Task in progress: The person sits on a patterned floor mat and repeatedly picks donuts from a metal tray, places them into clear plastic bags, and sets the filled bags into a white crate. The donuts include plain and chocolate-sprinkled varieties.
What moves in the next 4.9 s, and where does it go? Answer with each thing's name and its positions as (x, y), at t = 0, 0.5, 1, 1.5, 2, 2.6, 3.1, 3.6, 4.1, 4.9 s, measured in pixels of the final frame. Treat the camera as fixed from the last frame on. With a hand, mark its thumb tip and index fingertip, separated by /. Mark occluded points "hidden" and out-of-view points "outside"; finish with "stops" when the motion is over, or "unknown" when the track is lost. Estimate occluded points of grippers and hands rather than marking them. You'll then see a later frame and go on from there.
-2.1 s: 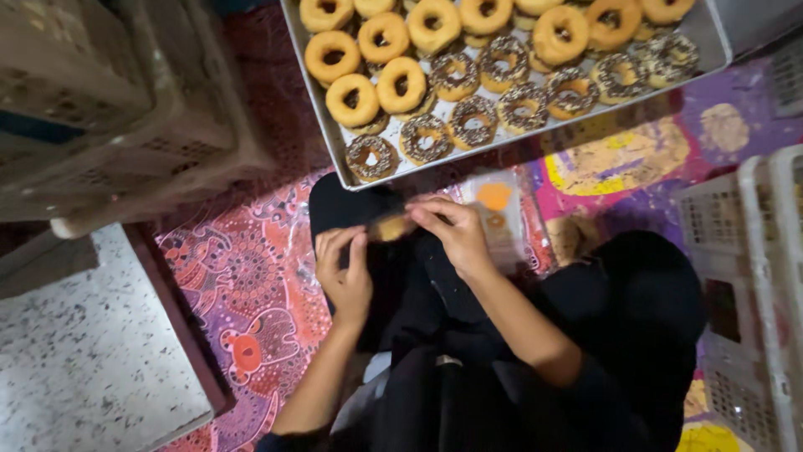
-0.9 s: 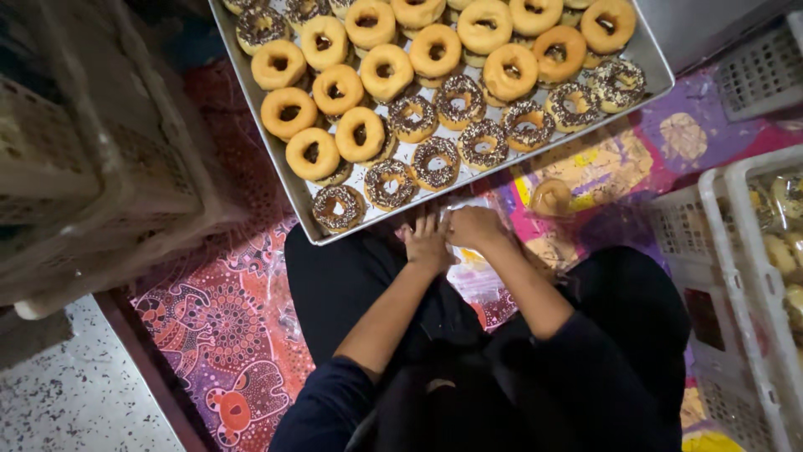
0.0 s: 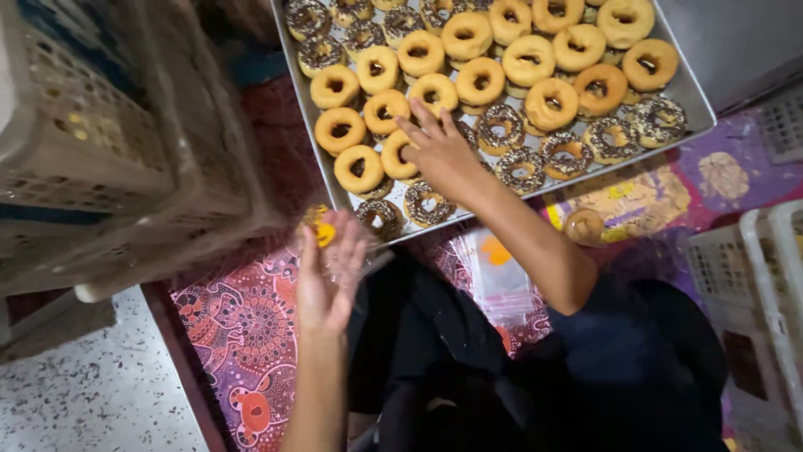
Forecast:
chocolate-sprinkled donut with golden base: (403, 154) (496, 296) (514, 278) (525, 350) (497, 353) (514, 344) (387, 291) (515, 252) (613, 235) (613, 235)
clear plastic bag with orange logo: (329, 239) (474, 252) (520, 285) (533, 348) (513, 356) (516, 346) (387, 292) (516, 253) (613, 235) (613, 235)
left hand: (301, 228)/(329, 212) (466, 244)/(484, 233) (534, 294)/(546, 289) (530, 328)/(535, 309) (506, 377)/(528, 377) (457, 308)/(455, 293) (379, 325)/(374, 324) (433, 321)/(425, 293) (504, 286)/(489, 235) (484, 296)/(473, 237)
right hand: (428, 160)/(415, 153) (526, 302)/(501, 275) (549, 322)/(585, 279) (573, 323)/(571, 313) (617, 318)/(632, 295) (508, 348)/(506, 326) (424, 301)/(421, 301) (523, 261)/(531, 247) (503, 250)/(505, 237) (489, 263)/(483, 242)

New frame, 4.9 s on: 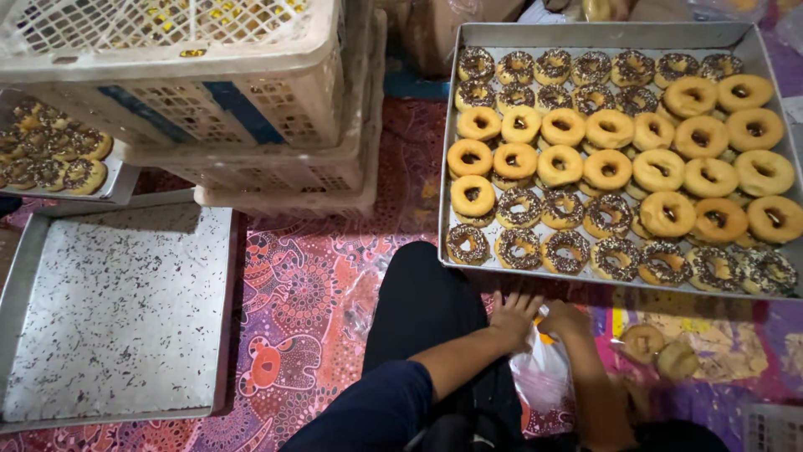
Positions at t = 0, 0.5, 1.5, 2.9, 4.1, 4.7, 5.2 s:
chocolate-sprinkled donut with golden base: (668, 213) (668, 213) (668, 213) (636, 356) (565, 432) (518, 414) (440, 329)
clear plastic bag with orange logo: (545, 342) (580, 332) (560, 325) (573, 315) (571, 427) (522, 414) (441, 329)
left hand: (527, 353)/(539, 294) (538, 304)/(518, 297) (545, 333)/(538, 292) (564, 289)/(585, 298) (571, 405)/(575, 413) (528, 363)/(543, 366) (413, 330)/(417, 323)
right hand: (543, 326)/(545, 304) (592, 325)/(596, 331) (573, 329)/(589, 313) (661, 371)/(661, 350) (612, 414)/(615, 402) (514, 388)/(514, 380) (467, 343)/(477, 328)

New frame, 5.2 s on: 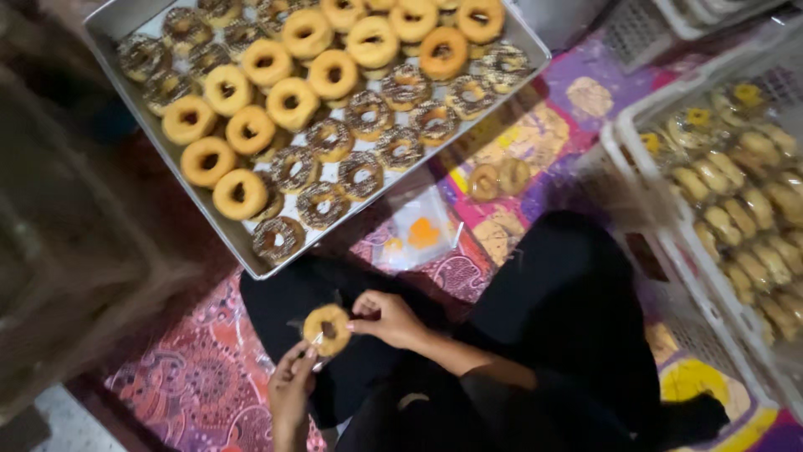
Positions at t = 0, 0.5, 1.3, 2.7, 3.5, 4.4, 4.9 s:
donut in clear bag: (484, 182) (484, 182) (486, 221) hidden hidden hidden hidden
chocolate-sprinkled donut with golden base: (513, 176) (513, 176) (500, 193) hidden hidden hidden hidden
chocolate-sprinkled donut with golden base: (327, 330) (727, 173) hidden hidden (697, 186) stops
chocolate-sprinkled donut with dark orange base: (443, 53) (443, 53) (443, 53) (443, 53) (443, 53) (449, 44) (475, 219)
clear plastic bag with orange logo: (513, 176) (513, 176) (500, 193) hidden hidden hidden hidden
clear plastic bag with orange logo: (327, 330) (742, 171) hidden hidden hidden hidden hidden
clear plastic bag with orange logo: hidden hidden hidden hidden (424, 229) (358, 219) (415, 210)
left hand: (309, 351)/(309, 340) (444, 235)/(444, 226) (501, 190)/(497, 188) (300, 318)/(301, 314) (414, 239)/(401, 214) (327, 207)/(350, 194) (378, 189)/(408, 177)
right hand: (350, 326)/(350, 306) (733, 173)/(763, 159) (621, 215)/(653, 169) (767, 133)/(794, 110) (408, 225)/(409, 223) (481, 66)/(454, 41) (505, 207)/(480, 194)

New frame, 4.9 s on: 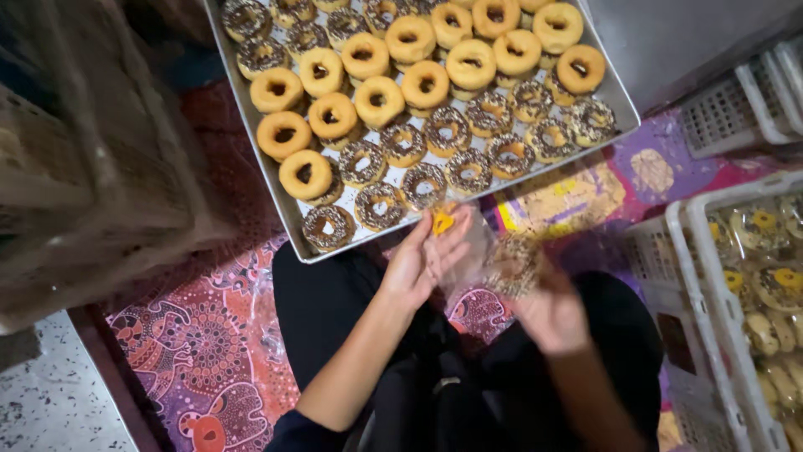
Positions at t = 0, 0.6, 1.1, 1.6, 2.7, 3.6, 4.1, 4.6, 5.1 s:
chocolate-sprinkled donut with dark orange base: (513, 265) (487, 278) (493, 338) (469, 415) (330, 319) (526, 217) stops
chocolate-sprinkled donut with orange base: (580, 69) (580, 69) (580, 69) (580, 69) (580, 69) (580, 69) (580, 69) (580, 69) (559, 196)
clear plastic bag with orange logo: (454, 241) (485, 282) (492, 323) (478, 419) (331, 318) (526, 217) stops
clear plastic bag with orange logo: hidden hidden (454, 251) (454, 251) (454, 251) (454, 251) (459, 249) (422, 253) (460, 239)
left hand: (423, 213)/(454, 207) (492, 283)/(495, 265) (478, 307)/(496, 304) (477, 399)/(496, 399) (309, 358)/(304, 353) (444, 263)/(425, 240) (447, 248)/(431, 219) (406, 233)/(421, 233) (436, 209)/(466, 207)
right hand: (547, 262)/(523, 240) (509, 314)/(524, 275) (534, 322)/(525, 299) (546, 354)/(558, 287) (362, 331)/(357, 332) (529, 211)/(534, 206) (445, 229)/(441, 202) (524, 159)/(524, 148) (592, 210)/(570, 199)

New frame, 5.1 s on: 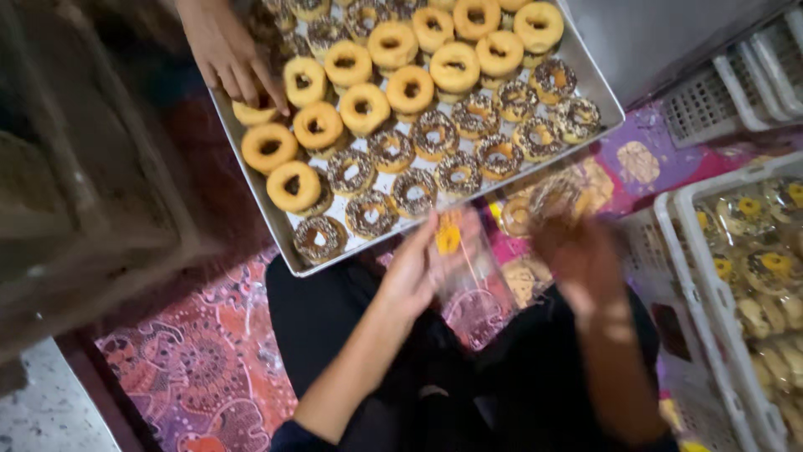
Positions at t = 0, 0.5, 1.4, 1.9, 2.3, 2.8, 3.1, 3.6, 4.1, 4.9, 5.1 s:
chocolate-sprinkled donut with orange base: (553, 201) (492, 297) (475, 387) (446, 387) (337, 327) (457, 248) (529, 218) stops
chocolate-sprinkled donut: (498, 156) (498, 156) (498, 156) (498, 156) (498, 156) (498, 156) (498, 156) (498, 156) (494, 160) (496, 292) (472, 277)
clear plastic bag with orange logo: (457, 249) (484, 292) (490, 385) (445, 391) (335, 329) (457, 248) (529, 218) stops
clear plastic bag with orange logo: hidden hidden (450, 262) (450, 262) (450, 262) (450, 262) (450, 262) (449, 254) (424, 260) (501, 306) (485, 291)
left hand: (432, 219)/(461, 216) (495, 285)/(492, 258) (472, 385)/(485, 380) (421, 348)/(440, 339) (312, 360)/(313, 358) (397, 329)/(386, 301) (441, 264)/(423, 236) (430, 244)/(428, 242) (400, 243)/(418, 235) (492, 286)/(496, 278) (483, 282)/(480, 270)
right hand: (586, 214)/(565, 204) (524, 327)/(514, 284) (540, 352)/(540, 320) (439, 382)/(441, 369) (372, 333)/(370, 329) (477, 257)/(483, 248) (503, 210)/(505, 210) (440, 252)/(443, 244) (483, 185)/(497, 110) (492, 331)/(556, 280) (516, 334)/(562, 297)

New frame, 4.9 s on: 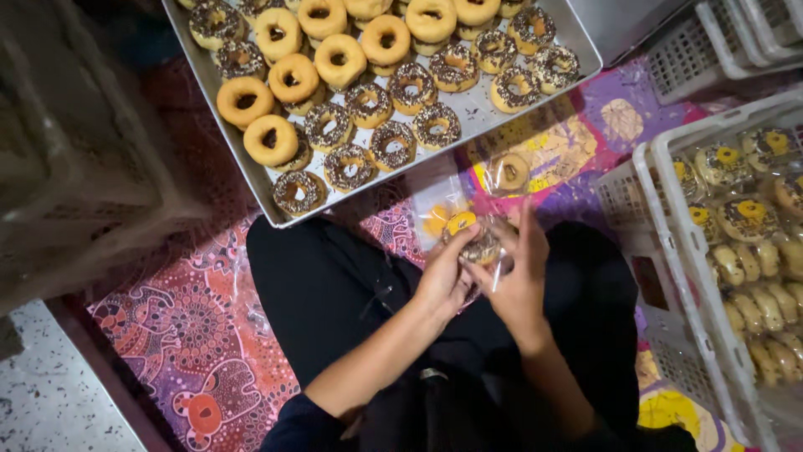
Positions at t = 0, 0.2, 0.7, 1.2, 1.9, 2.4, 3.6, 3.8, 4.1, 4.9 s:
chocolate-sprinkled donut with dark orange base: (508, 176) (508, 176) (508, 176) (508, 176) (508, 176) (497, 174) (779, 275) (714, 273) (726, 269) (726, 269)
chocolate-sprinkled donut with orange base: (508, 171) (508, 171) (508, 171) (508, 171) (508, 171) (500, 167) (777, 281) (722, 277) (764, 308) (737, 325)
chocolate-sprinkled donut: (474, 239) (452, 227) (488, 309) (418, 303) (341, 297) (499, 166) (782, 290) (732, 285) (774, 313) (750, 374)
clear plastic bag with orange logo: (474, 241) (460, 231) (489, 303) (416, 299) (341, 296) (503, 161) (802, 290) (747, 285) (789, 313) hidden
left hand: (467, 225)/(471, 219) (458, 222)/(456, 213) (481, 281)/(490, 278) (461, 325)/(476, 321) (332, 315)/(329, 304) (500, 165)/(482, 157) (381, 273)/(407, 272) (359, 268)/(380, 269) (359, 265)/(380, 264) (379, 264)/(392, 259)
right hand: (465, 266)/(525, 207) (488, 266)/(531, 223) (509, 282)/(504, 269) (465, 343)/(453, 297) (362, 284)/(362, 278) (510, 169)/(517, 162) (772, 285)/(775, 245) (713, 278)/(719, 256) (769, 314)/(789, 297) (764, 318)/(776, 294)

